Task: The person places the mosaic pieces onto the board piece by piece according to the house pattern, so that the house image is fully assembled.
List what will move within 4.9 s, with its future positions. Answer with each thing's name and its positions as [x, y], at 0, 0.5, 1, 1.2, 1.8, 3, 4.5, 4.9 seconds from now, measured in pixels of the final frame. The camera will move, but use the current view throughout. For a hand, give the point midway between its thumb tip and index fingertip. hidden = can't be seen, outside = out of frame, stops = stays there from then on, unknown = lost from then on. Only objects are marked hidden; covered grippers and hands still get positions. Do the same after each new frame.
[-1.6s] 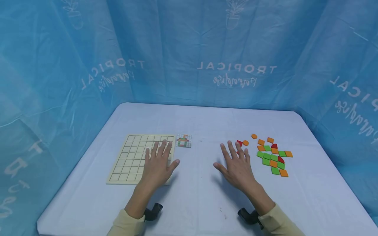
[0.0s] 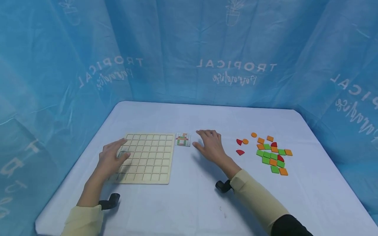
wooden grid board: [141, 158] [141, 158] [141, 158] [141, 158] [141, 158] [142, 158] [179, 159] [190, 159]
house pattern card: [183, 140] [183, 140] [183, 140] [183, 140] [183, 140] [183, 140] [215, 140] [224, 140]
left hand: [125, 146] [117, 149] [117, 151] [117, 151] [117, 154] [116, 156] [151, 156] [162, 156]
right hand: [190, 137] [185, 136] [181, 137] [180, 137] [180, 138] [181, 140] [212, 140] [221, 140]

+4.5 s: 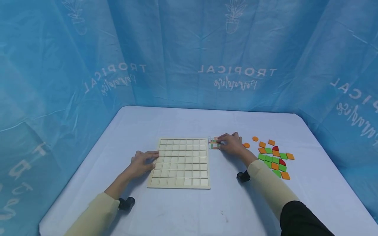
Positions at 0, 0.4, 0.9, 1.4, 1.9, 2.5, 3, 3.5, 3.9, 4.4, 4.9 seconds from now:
wooden grid board: [181, 163] [191, 163] [198, 163] [203, 162] stops
house pattern card: [217, 143] [225, 143] [233, 143] stops
left hand: [153, 159] [164, 159] [171, 158] [175, 158] stops
right hand: [214, 144] [222, 144] [231, 143] [232, 144] [233, 143] [232, 144] [234, 142] [245, 141] [263, 154] [272, 169] [271, 173]

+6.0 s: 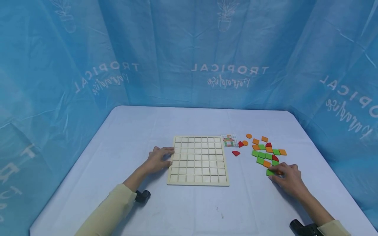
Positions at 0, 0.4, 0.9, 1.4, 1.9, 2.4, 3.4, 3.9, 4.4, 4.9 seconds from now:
green square tile: [270, 172] [268, 172] [230, 162] [199, 159] [186, 162] [183, 162] stops
right hand: [265, 172] [262, 171] [225, 162] [194, 160] [180, 161] [178, 162] [183, 157] [225, 151] [251, 157] [254, 160]

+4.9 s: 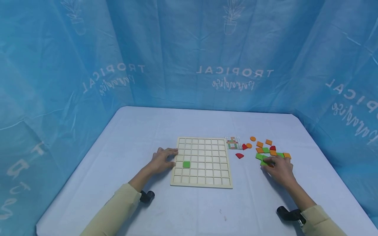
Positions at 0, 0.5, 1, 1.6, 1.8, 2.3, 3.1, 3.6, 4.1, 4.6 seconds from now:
green square tile: [264, 163] [264, 164] [259, 161] [209, 165] [197, 168] [186, 171] stops
right hand: [258, 163] [259, 163] [253, 160] [205, 165] [193, 168] [182, 170] [181, 171] [182, 170] [211, 155] [246, 151]

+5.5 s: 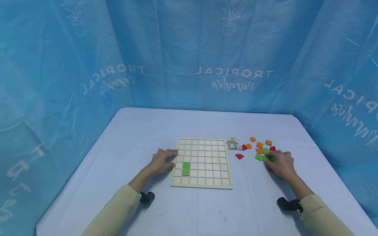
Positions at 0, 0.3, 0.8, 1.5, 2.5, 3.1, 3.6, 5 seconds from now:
green square tile: [265, 159] [265, 159] [265, 159] [242, 158] [187, 176] [185, 178] stops
right hand: [260, 158] [260, 159] [260, 159] [237, 157] [183, 176] [180, 179] [180, 179] [216, 158]

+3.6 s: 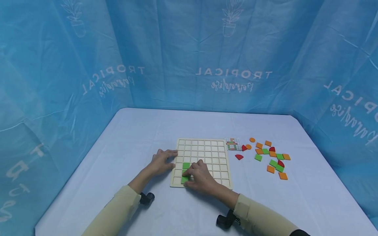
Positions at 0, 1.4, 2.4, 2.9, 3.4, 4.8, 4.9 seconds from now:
orange square tile: [270, 169] [270, 169] [270, 168] [271, 169] [262, 168] [192, 179] [192, 180]
right hand: [179, 179] [216, 159] [262, 166] [265, 169] [255, 166] [186, 180] [186, 180]

